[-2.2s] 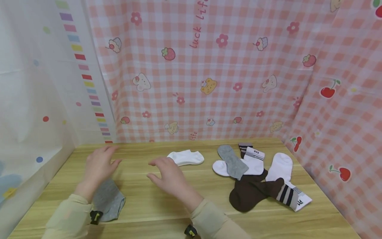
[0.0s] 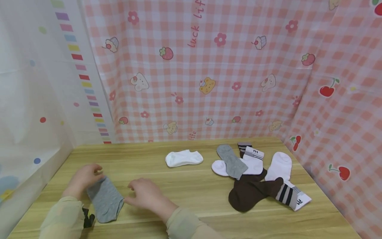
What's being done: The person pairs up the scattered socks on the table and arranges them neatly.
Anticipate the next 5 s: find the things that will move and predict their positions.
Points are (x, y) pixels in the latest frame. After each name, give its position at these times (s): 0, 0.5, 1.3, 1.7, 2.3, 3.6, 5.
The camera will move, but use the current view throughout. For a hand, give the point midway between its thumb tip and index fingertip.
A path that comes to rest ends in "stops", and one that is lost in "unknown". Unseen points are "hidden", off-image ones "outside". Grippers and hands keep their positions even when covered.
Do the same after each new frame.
gray ankle sock: (106, 199) (105, 200) (109, 198) (110, 198) (113, 197) (122, 182) (153, 168)
left hand: (106, 169) (104, 174) (103, 177) (103, 176) (103, 176) (109, 165) (136, 158)
right hand: (129, 190) (126, 193) (128, 197) (130, 197) (131, 197) (142, 178) (173, 159)

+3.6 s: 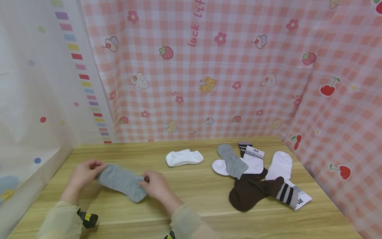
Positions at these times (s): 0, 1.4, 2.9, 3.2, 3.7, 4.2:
gray ankle sock: (122, 182) (154, 168) (183, 170) (184, 172) (184, 175) (184, 176)
left hand: (109, 164) (136, 157) (163, 164) (163, 167) (163, 169) (162, 171)
right hand: (142, 178) (173, 158) (200, 158) (201, 161) (200, 164) (199, 164)

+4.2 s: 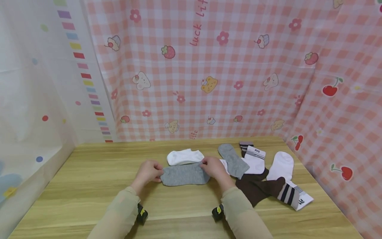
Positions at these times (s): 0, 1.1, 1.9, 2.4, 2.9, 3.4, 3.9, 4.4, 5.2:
gray ankle sock: (233, 161) (233, 161) (233, 161) (233, 161) (233, 161) (233, 161) (228, 154) (228, 155) (232, 159)
left hand: (164, 170) (163, 170) (162, 169) (166, 164) (174, 162) (177, 162) (183, 162) (185, 164) (195, 165)
right hand: (200, 163) (201, 165) (202, 163) (207, 161) (215, 158) (222, 161) (226, 168) (230, 170) (235, 154)

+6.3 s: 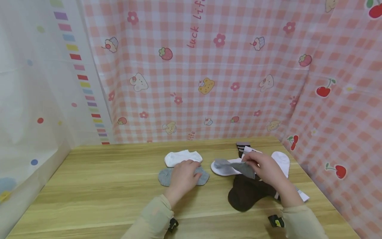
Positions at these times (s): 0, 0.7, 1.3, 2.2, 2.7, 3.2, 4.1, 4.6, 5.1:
gray ankle sock: (237, 168) (235, 180) (234, 184) (237, 188) (236, 188) (234, 188) stops
left hand: (199, 168) (203, 167) (211, 165) (219, 162) (219, 163) (221, 164) (223, 162) (227, 166) (228, 167)
right hand: (242, 161) (242, 186) (239, 197) (244, 187) (244, 190) (244, 192) (244, 193) (244, 195) (244, 197)

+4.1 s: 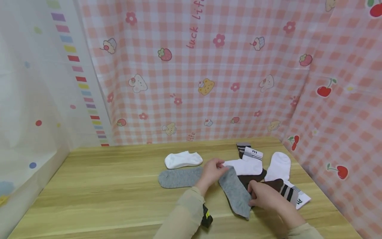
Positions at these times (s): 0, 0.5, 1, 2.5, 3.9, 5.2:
gray ankle sock: (235, 191) (236, 193) (235, 193) (235, 167) (217, 157) (199, 158)
left hand: (224, 163) (228, 167) (229, 168) (208, 153) (191, 149) (175, 151)
right hand: (245, 195) (245, 197) (245, 198) (251, 163) (234, 148) (215, 150)

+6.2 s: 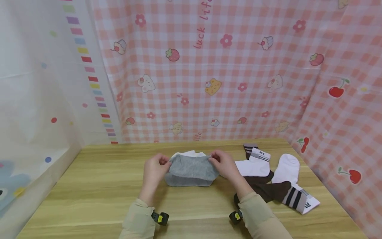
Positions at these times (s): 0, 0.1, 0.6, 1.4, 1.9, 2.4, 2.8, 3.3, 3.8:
gray ankle sock: (192, 167) (191, 168) (190, 173) (190, 176) (189, 177) (189, 177) (189, 177) (190, 177) (190, 173)
left hand: (169, 160) (169, 162) (166, 168) (166, 173) (165, 173) (164, 168) (173, 173) (178, 183) (180, 178)
right hand: (207, 157) (207, 157) (203, 161) (202, 164) (202, 164) (204, 163) (200, 170) (200, 176) (199, 174)

